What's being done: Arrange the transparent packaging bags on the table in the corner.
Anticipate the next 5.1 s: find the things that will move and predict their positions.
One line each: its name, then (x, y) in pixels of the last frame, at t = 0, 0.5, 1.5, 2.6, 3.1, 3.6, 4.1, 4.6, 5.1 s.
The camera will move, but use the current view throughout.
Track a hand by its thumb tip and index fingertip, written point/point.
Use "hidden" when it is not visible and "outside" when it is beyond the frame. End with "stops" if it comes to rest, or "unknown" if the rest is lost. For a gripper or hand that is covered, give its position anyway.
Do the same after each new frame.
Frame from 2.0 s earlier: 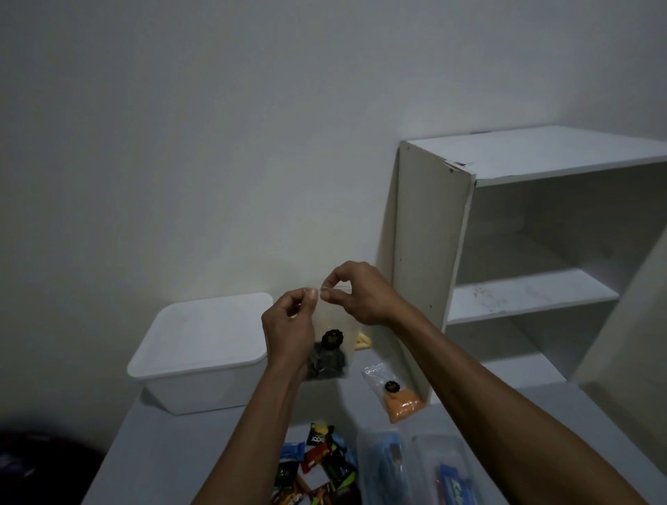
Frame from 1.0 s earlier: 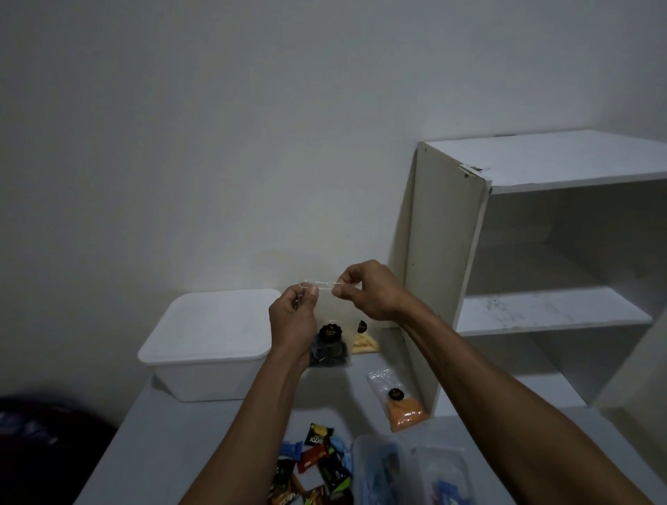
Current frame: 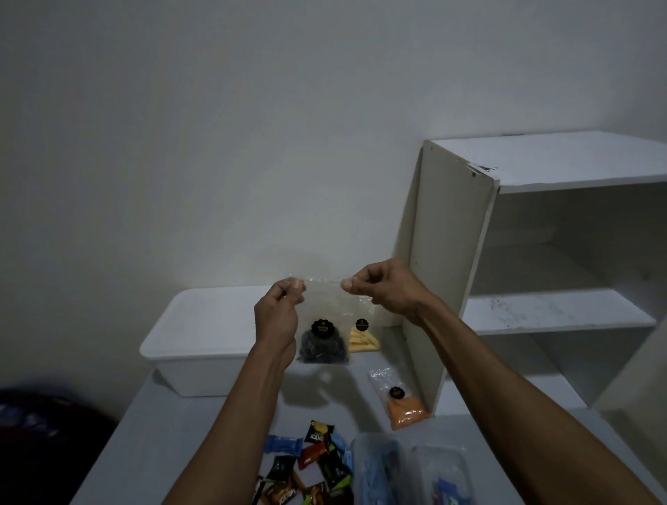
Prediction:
clear zip bag of dark snacks: (323, 328) (328, 336) (322, 336) (341, 373) (324, 362) (321, 356) (316, 348) stops
clear zip bag of orange snacks: (398, 398) (398, 398) (398, 398) (398, 398) (398, 398) (398, 398) (398, 398) (391, 402) (382, 389)
left hand: (301, 282)/(303, 285) (315, 279)/(304, 289) (294, 285)/(292, 292) (312, 323)/(313, 322) (304, 313)/(306, 314) (305, 317)/(307, 321) (330, 361)/(327, 369) (370, 372)/(366, 383) (362, 359)/(363, 363)
right hand: (343, 281)/(350, 289) (330, 285)/(337, 298) (323, 303)/(331, 316) (351, 324)/(350, 328) (338, 313)/(336, 319) (340, 315)/(338, 319) (375, 365)/(375, 360) (395, 368)/(396, 357) (387, 356)/(391, 343)

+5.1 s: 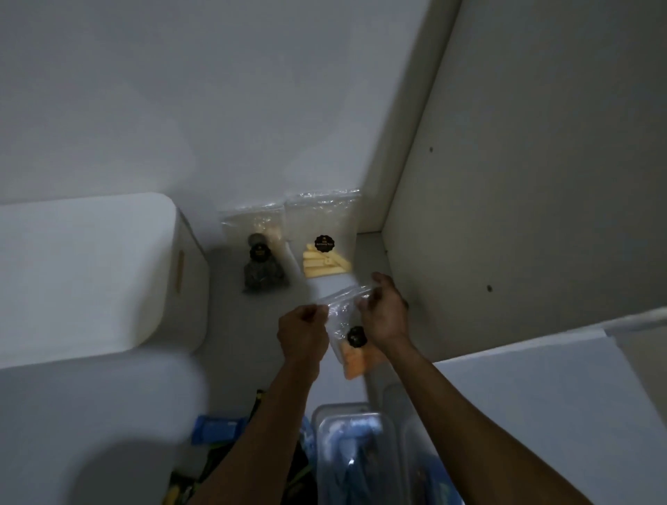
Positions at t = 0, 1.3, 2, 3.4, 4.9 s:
clear zip bag of orange snacks: (353, 333) (194, 482) (227, 432) (232, 432) (227, 444)
left hand: (325, 309)/(326, 313) outside outside/(25, 473) (99, 406)/(94, 387) (117, 457)/(116, 462)
right hand: (363, 299)/(369, 277) outside (141, 465)/(196, 436) (191, 412)/(249, 433) outside/(268, 473)

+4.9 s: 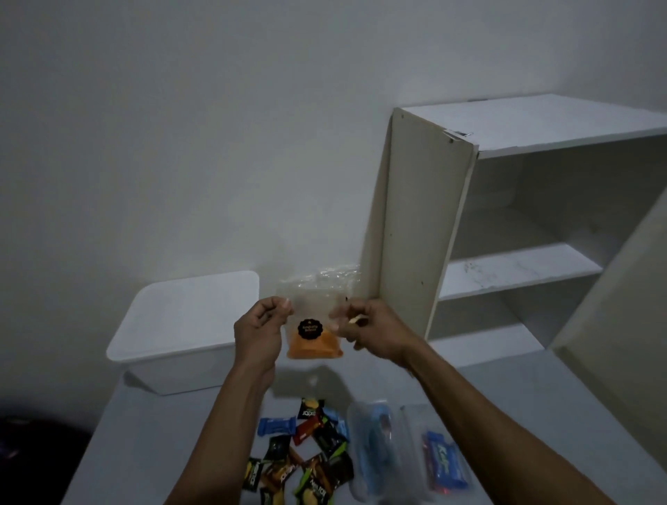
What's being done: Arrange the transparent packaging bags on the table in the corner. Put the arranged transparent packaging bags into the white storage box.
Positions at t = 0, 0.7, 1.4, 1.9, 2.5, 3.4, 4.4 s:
clear zip bag of orange snacks: (313, 328) (348, 319) (344, 317) stops
white storage box lid: (188, 314) (188, 314) (188, 314) (188, 314) (188, 314) (191, 312) (100, 392)
left hand: (288, 303)/(288, 303) (334, 308)/(334, 308) (331, 305)/(329, 306) (329, 304)/(321, 304) (232, 329)/(230, 324) (148, 326)/(121, 324) (45, 427)/(14, 408)
right hand: (333, 325)/(332, 320) (364, 307)/(363, 310) (359, 305)/(359, 309) (357, 305)/(367, 300) (264, 327)/(264, 326) (230, 308)/(257, 295) (164, 392)/(211, 361)

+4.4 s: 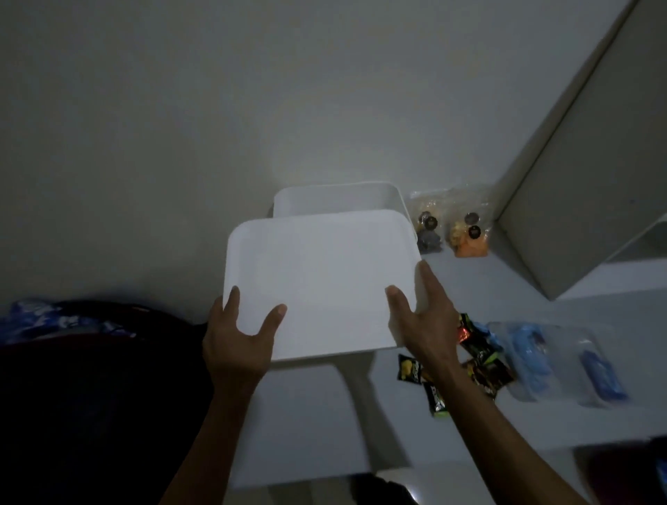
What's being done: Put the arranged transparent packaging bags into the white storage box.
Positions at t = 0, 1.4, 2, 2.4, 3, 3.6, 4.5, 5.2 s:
clear zip bag of dark snacks: (429, 229) (429, 229) (429, 229) (429, 229) (429, 229) (442, 222) (454, 193) (352, 183)
clear zip bag of orange snacks: (472, 234) (472, 234) (472, 234) (472, 234) (472, 234) (474, 232) (496, 195) (427, 185)
white storage box lid: (321, 283) (327, 380) (318, 350) stops
left hand: (283, 310)/(238, 292) (311, 399)/(275, 373) (446, 304)/(419, 280) (474, 209)/(458, 203) (429, 207)/(409, 206) (442, 196)/(433, 196) (460, 162)/(453, 169) (342, 133)/(342, 139)
right hand: (394, 288)/(427, 263) (376, 387)/(393, 371) (501, 306)/(502, 300) (515, 216)/(516, 209) (488, 207)/(502, 195) (490, 213)/(494, 209) (522, 167)/(521, 172) (453, 122)/(453, 129)

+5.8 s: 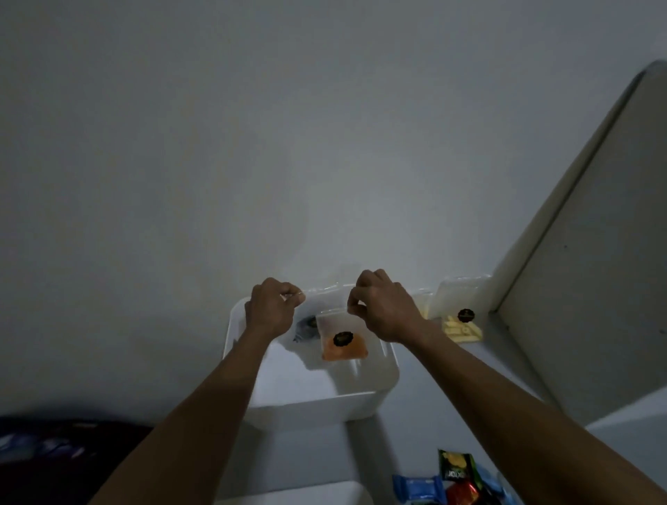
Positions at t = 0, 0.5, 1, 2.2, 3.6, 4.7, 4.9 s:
clear zip bag of dark snacks: (310, 323) (324, 333) (325, 335) (325, 335) (325, 335) hidden hidden
large zip bag of yellow sticks: (463, 312) (463, 312) (463, 312) (463, 312) (487, 293) (345, 348) (341, 355)
small zip bag of yellow snacks: (421, 305) (421, 305) (421, 305) (421, 305) (440, 312) (306, 326) (332, 321)
left hand: (302, 295)/(302, 297) (326, 298)/(326, 303) (324, 300)/(319, 295) (428, 316)/(404, 313) (434, 290)/(436, 293) (292, 302)/(289, 300) (317, 308)/(314, 306)
right hand: (353, 305)/(350, 303) (351, 314)/(358, 320) (356, 316)/(361, 306) (492, 298)/(504, 285) (508, 264)/(509, 268) (374, 311)/(377, 312) (366, 325)/(369, 325)

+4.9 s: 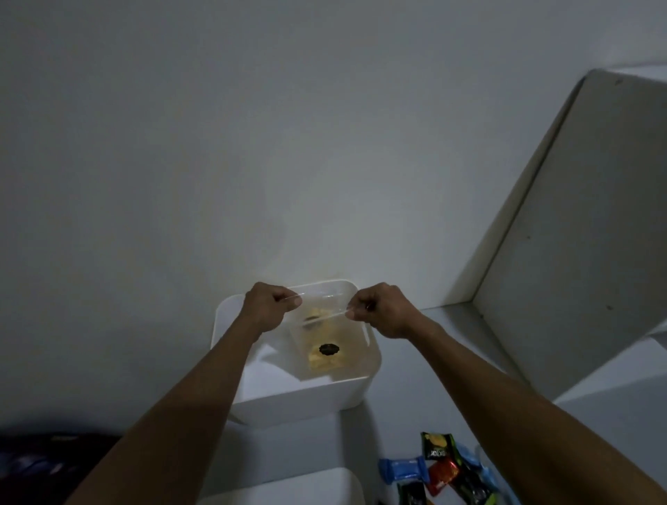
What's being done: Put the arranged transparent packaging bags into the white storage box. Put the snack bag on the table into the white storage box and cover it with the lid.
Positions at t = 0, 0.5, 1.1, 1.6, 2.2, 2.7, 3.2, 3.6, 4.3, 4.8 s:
small zip bag of yellow snacks: (316, 313) (326, 330) (327, 333) (335, 349) hidden hidden hidden hidden hidden hidden
clear container with blue Kalpa wafers: (585, 476) (585, 476) (585, 476) (585, 476) (585, 476) (585, 476) (599, 494) (603, 466) (533, 494) (538, 493)
left hand: (302, 301)/(298, 300) (318, 315)/(316, 313) (314, 301)/(310, 311) (334, 309)/(322, 305) (587, 448)/(555, 428) outside/(586, 479) outside/(584, 462) outside/(616, 456) outside/(527, 474) outside/(528, 470)
right hand: (349, 314)/(351, 314) (344, 320)/(346, 316) (347, 323)/(351, 304) (402, 321)/(409, 301) outside outside/(663, 491) outside/(663, 488) outside (605, 493)/(592, 473) (606, 497)/(594, 462)

